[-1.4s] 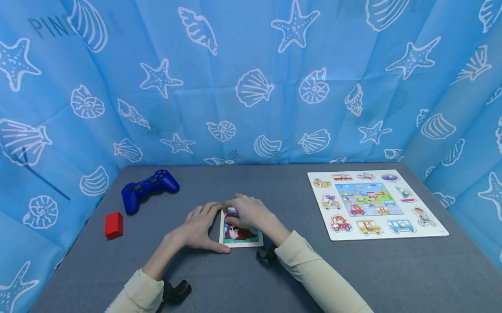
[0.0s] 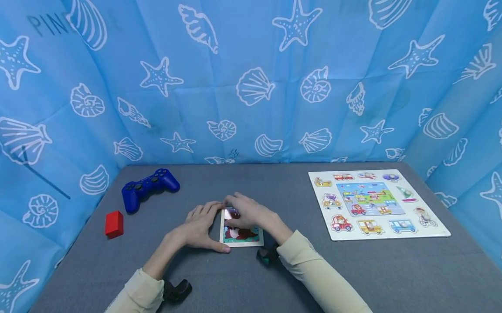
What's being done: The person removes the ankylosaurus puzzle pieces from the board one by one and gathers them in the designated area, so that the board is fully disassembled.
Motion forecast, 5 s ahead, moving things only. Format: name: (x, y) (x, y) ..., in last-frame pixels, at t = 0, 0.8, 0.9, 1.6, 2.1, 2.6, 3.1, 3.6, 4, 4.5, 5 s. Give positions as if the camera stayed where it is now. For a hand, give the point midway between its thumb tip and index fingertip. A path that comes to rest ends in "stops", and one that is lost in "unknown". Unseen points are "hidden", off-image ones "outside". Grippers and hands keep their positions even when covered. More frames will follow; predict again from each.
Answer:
purple corner puzzle piece with dinosaur head: (233, 212) (229, 214) (229, 214) (230, 215) (230, 215) (240, 208) (264, 201) (262, 199) stops
right hand: (228, 216) (234, 216) (233, 215) (233, 214) (234, 212) (246, 209) (271, 200) (269, 198) (267, 198) stops

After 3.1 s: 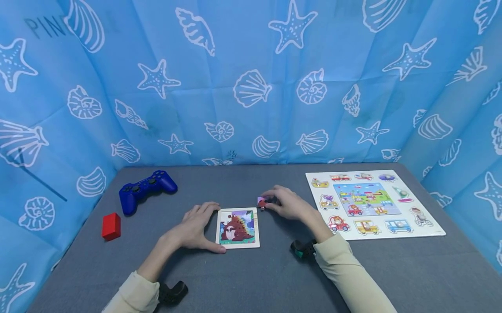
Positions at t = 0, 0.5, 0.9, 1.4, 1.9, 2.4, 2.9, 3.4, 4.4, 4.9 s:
right hand: (268, 201) (267, 199) (264, 199) (264, 201) (264, 201) (260, 200) (239, 210) (231, 219) stops

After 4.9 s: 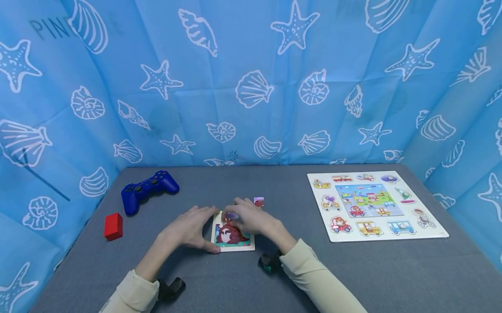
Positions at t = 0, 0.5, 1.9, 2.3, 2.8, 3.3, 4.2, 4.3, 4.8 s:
purple puzzle piece with dinosaur back spikes: (233, 217) (235, 217) (237, 219) (236, 219) (251, 206) (273, 199) stops
right hand: (232, 223) (232, 221) (234, 224) (233, 224) (250, 210) (274, 201) stops

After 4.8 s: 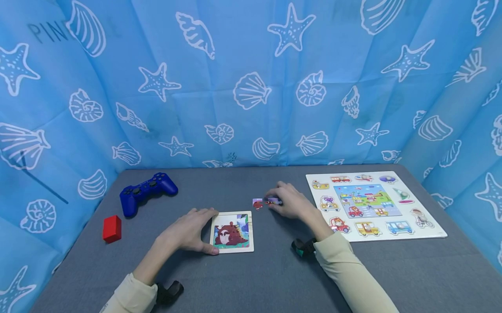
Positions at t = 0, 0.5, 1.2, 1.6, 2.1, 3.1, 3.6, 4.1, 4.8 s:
right hand: (272, 202) (262, 203) (251, 211) (245, 218) (245, 225) (244, 226) (243, 219) stops

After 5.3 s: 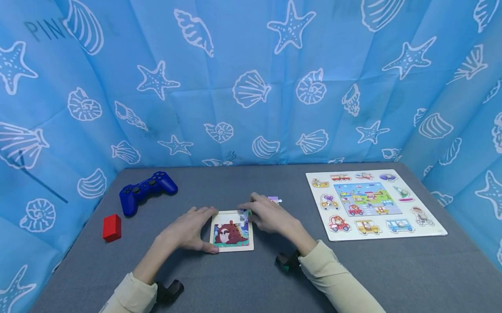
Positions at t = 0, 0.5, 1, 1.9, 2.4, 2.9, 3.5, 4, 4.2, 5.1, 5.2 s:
purple and green corner puzzle piece: (247, 214) (269, 202) (291, 199) stops
right hand: (248, 214) (272, 202) (293, 197) (291, 199) (290, 199) (290, 199) (273, 197) (251, 206) (243, 211) (223, 232) (223, 232)

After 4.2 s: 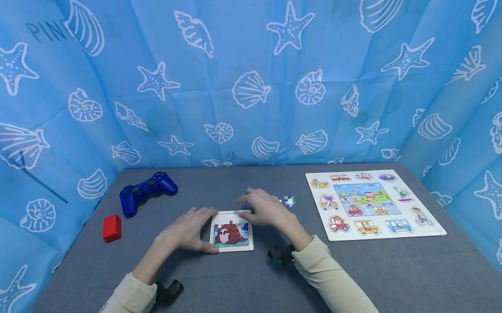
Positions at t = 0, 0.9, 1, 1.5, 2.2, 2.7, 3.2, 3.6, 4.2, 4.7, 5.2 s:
blue and brown edge puzzle piece: (220, 230) (220, 230) (220, 230) (220, 230) (220, 228) (221, 228) (223, 226) (237, 223) (258, 217) stops
right hand: (243, 211) (223, 232) (223, 232) (222, 232) (221, 230) (221, 231) (224, 229) (239, 224) (259, 218) stops

